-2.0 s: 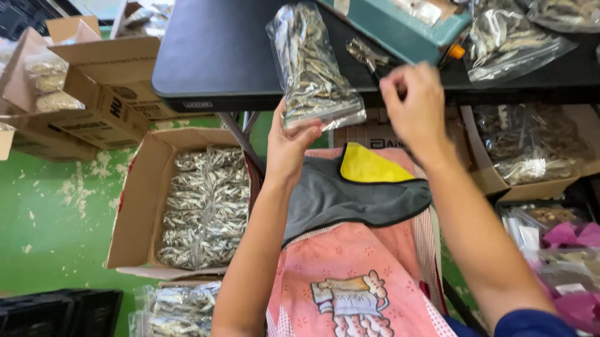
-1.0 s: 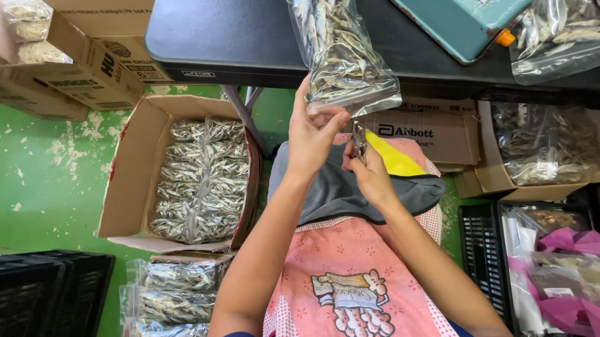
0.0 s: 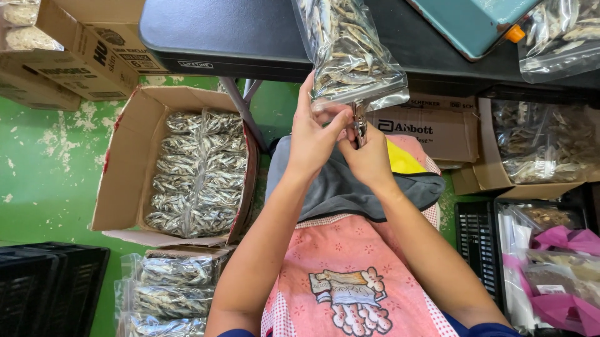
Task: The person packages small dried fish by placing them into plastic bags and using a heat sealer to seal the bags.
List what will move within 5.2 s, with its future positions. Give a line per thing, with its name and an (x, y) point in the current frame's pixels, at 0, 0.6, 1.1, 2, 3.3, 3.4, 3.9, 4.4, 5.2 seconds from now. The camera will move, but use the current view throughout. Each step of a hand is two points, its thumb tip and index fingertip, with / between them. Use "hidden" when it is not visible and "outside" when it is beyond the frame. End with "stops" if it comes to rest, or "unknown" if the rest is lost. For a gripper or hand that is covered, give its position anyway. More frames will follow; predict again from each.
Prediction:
metal hole punch with black handles: (359, 125) (358, 128) (427, 107) (543, 141) (537, 127) (537, 128) (539, 127) (551, 121) (573, 150)
clear zip bag of dried fish: (352, 51) (350, 51) (324, 20) outside stops
clear zip bag of dried fish: (561, 37) (561, 37) (561, 37) (567, 53) (566, 54) stops
left hand: (349, 113)/(314, 72) (347, 112)/(313, 71) (313, 71)/(282, 48) (552, 103)/(541, 98) (546, 113)/(548, 106) (542, 112)/(544, 106) (550, 111)/(545, 106) (522, 99)/(530, 120) (552, 100)/(547, 110)
right hand: (343, 142)/(350, 142) (340, 149)/(347, 140) (405, 133)/(407, 118) (513, 157)/(514, 151) (505, 143)/(512, 142) (504, 143)/(512, 143) (506, 146)/(519, 146) (529, 136)/(536, 127) (555, 161)/(569, 146)

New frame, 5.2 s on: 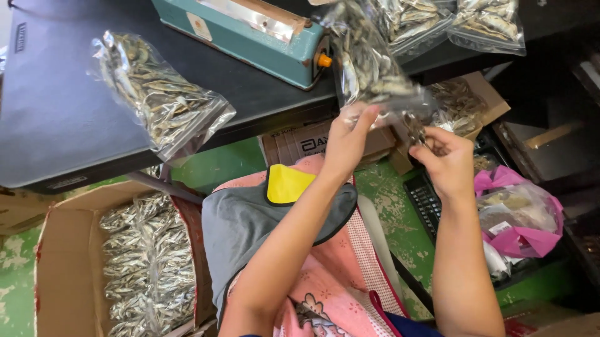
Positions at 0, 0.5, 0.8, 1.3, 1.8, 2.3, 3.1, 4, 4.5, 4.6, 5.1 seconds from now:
metal hole punch with black handles: (419, 134) (333, 145) (282, 146) (430, 66) (401, 108) (390, 135) (394, 124) (498, 71) (478, 98) (482, 107) (417, 133)
clear zip bag of dried fish: (370, 66) (261, 109) (201, 72) (201, 62) stops
clear zip bag of dried fish: (414, 24) (414, 24) (414, 24) (409, 10) (390, 33) (389, 45) (389, 50) (372, 15) stops
clear zip bag of dried fish: (487, 23) (487, 23) (487, 23) (487, 23) (487, 23) (487, 23) (487, 23) (487, 23) (467, 25) (454, 35) (451, 46)
left hand: (376, 107)/(379, 114) (254, 179)/(266, 193) (210, 118)/(210, 101) (326, 115)/(343, 138) (377, 88)/(386, 98) (385, 108)/(383, 104) (388, 110)/(387, 106) (383, 70)/(371, 62) (409, 87)/(405, 91) (412, 97)/(412, 99) (414, 103)/(411, 106)
right hand: (412, 148)/(415, 132) (327, 177)/(326, 160) (279, 157)/(273, 142) (422, 62)/(435, 29) (385, 122)/(377, 101) (372, 152)/(376, 150) (377, 145)/(384, 145) (471, 72)/(500, 51) (457, 118)/(443, 88) (460, 126)/(447, 101) (392, 149)/(399, 145)

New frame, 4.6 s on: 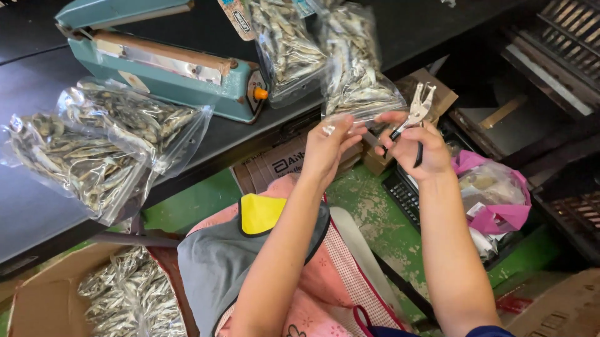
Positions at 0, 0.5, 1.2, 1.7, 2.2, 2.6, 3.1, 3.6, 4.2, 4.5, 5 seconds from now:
metal hole punch with black handles: (414, 116) (367, 147) (366, 143) (365, 144) (353, 153) (393, 56) (384, 52) (376, 49) stops
clear zip bag of dried fish: (288, 51) (288, 51) (288, 51) (288, 51) (288, 51) (288, 51) (288, 87) (234, 237) outside outside outside
clear zip bag of dried fish: (356, 67) (359, 75) (358, 78) (355, 75) (340, 70) (338, 57) (345, 96) (216, 227) outside outside outside
left hand: (351, 117)/(353, 116) (355, 121)/(354, 123) (352, 122)/(351, 121) (346, 117)/(347, 118) (319, 101)/(321, 101) (299, 76)/(322, 93) (307, 132)/(319, 139) (217, 228)/(220, 253) outside outside outside
right hand: (400, 137)/(383, 115) (349, 165)/(354, 160) (352, 161)/(361, 160) (351, 166)/(350, 156) (361, 170)/(366, 166) (384, 65)/(398, 67) (389, 70)/(392, 51) (314, 101)/(315, 71) outside/(136, 329) outside (144, 316)/(145, 311)

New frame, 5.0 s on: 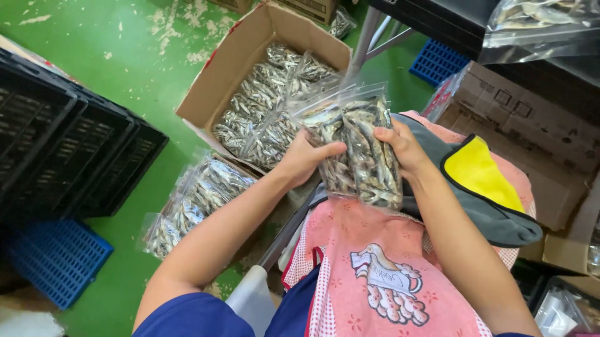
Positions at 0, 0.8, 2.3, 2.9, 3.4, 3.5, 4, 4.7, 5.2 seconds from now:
clear zip bag of dried fish: (330, 148) (377, 161) (522, 162) hidden hidden hidden hidden hidden hidden
clear zip bag of dried fish: (373, 150) (414, 155) (503, 176) outside outside outside outside stops
left hand: (352, 145)/(344, 121) (391, 166)/(388, 128) (474, 197)/(462, 133) outside outside outside outside outside outside
right hand: (372, 126)/(367, 123) (408, 148)/(416, 121) (558, 197)/(554, 174) outside outside outside outside outside outside

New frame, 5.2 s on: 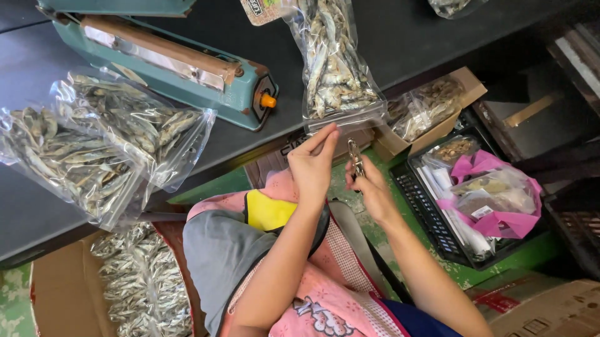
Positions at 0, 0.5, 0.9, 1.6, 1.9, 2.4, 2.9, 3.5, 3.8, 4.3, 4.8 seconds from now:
metal hole punch with black handles: (356, 162) (351, 146) (354, 148) (411, 65) (443, 18) (277, 115) (300, 184) (528, 205) (449, 81) (363, 125) (181, 131)
clear zip bag of dried fish: (67, 167) (67, 167) (67, 167) (67, 167) (67, 167) (67, 167) (165, 203) (407, 118) (371, 9) outside outside
clear zip bag of dried fish: (139, 122) (139, 122) (139, 122) (139, 122) (139, 122) (139, 122) (160, 207) (455, 151) (393, 10) outside hidden
clear zip bag of dried fish: (336, 66) (334, 67) (332, 65) (449, 83) (380, 29) (322, 34) (322, 34) (322, 34) (322, 34) (322, 34) hidden
left hand: (340, 135)/(335, 123) (340, 136)/(336, 125) (340, 137)/(335, 125) (418, 60)/(410, 20) (366, 72)/(354, 23) (167, 212)/(154, 207) outside/(151, 315) (361, 235)/(366, 232) (358, 108)/(360, 104) (343, 129)/(351, 95) (187, 220)/(170, 193)
right hand: (351, 185)/(345, 170) (343, 165)/(341, 166) (342, 164)/(345, 169) (382, 109)/(416, 81) (380, 52)/(404, 48) (244, 141)/(254, 164) (238, 226)/(231, 201) (502, 198)/(520, 188) (414, 87)/(425, 58) (361, 114)/(350, 106) (167, 166)/(160, 154)

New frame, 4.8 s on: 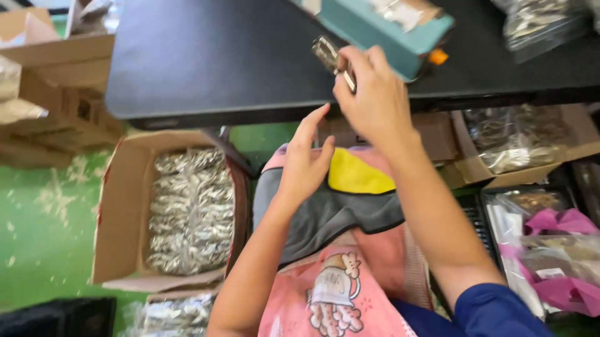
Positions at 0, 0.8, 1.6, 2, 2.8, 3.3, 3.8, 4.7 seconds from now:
metal hole punch with black handles: (336, 64) hidden hidden hidden hidden (359, 60) (359, 60) hidden
bunch of bags of small dried fish: hidden (222, 232) (222, 232) (222, 232) (209, 231) (145, 132) (232, 41) hidden
left hand: (329, 139)/(328, 107) (189, 195)/(183, 191) (168, 227)/(169, 244) (182, 216)/(177, 233) (175, 223)/(189, 231) outside/(5, 248) (160, 39)/(184, 46) (200, 222)/(205, 222)
right hand: (342, 79)/(342, 65) (193, 199)/(182, 193) (200, 220)/(192, 210) (199, 219)/(189, 209) (193, 209)/(190, 194) (153, 154)/(132, 120) (257, 90)/(260, 49) (193, 214)/(194, 211)

